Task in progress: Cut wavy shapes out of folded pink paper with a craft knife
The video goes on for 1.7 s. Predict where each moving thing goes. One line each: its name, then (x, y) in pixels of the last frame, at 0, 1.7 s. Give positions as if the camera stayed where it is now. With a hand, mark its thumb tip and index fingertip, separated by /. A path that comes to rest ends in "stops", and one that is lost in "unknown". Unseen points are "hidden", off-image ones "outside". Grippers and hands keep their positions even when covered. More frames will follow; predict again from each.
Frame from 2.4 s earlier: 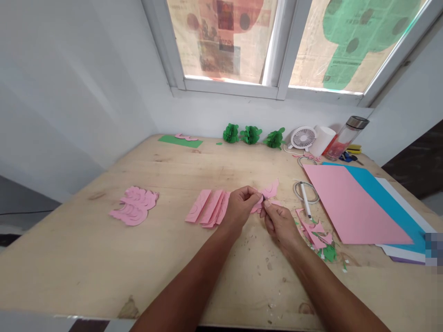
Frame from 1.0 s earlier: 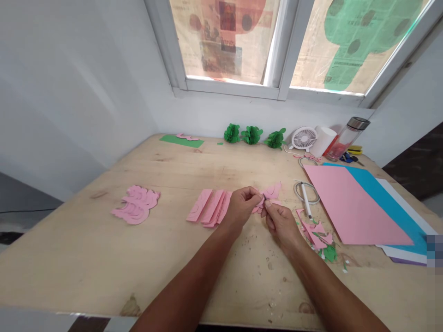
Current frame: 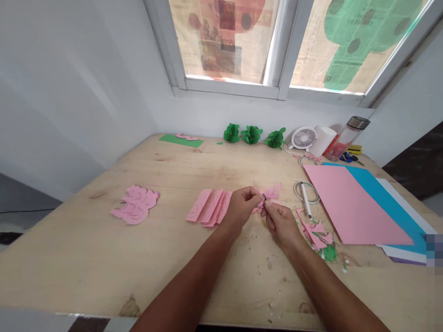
black craft knife: (266, 206) (279, 200)
right hand: (265, 202)/(264, 217) (269, 201)/(271, 209)

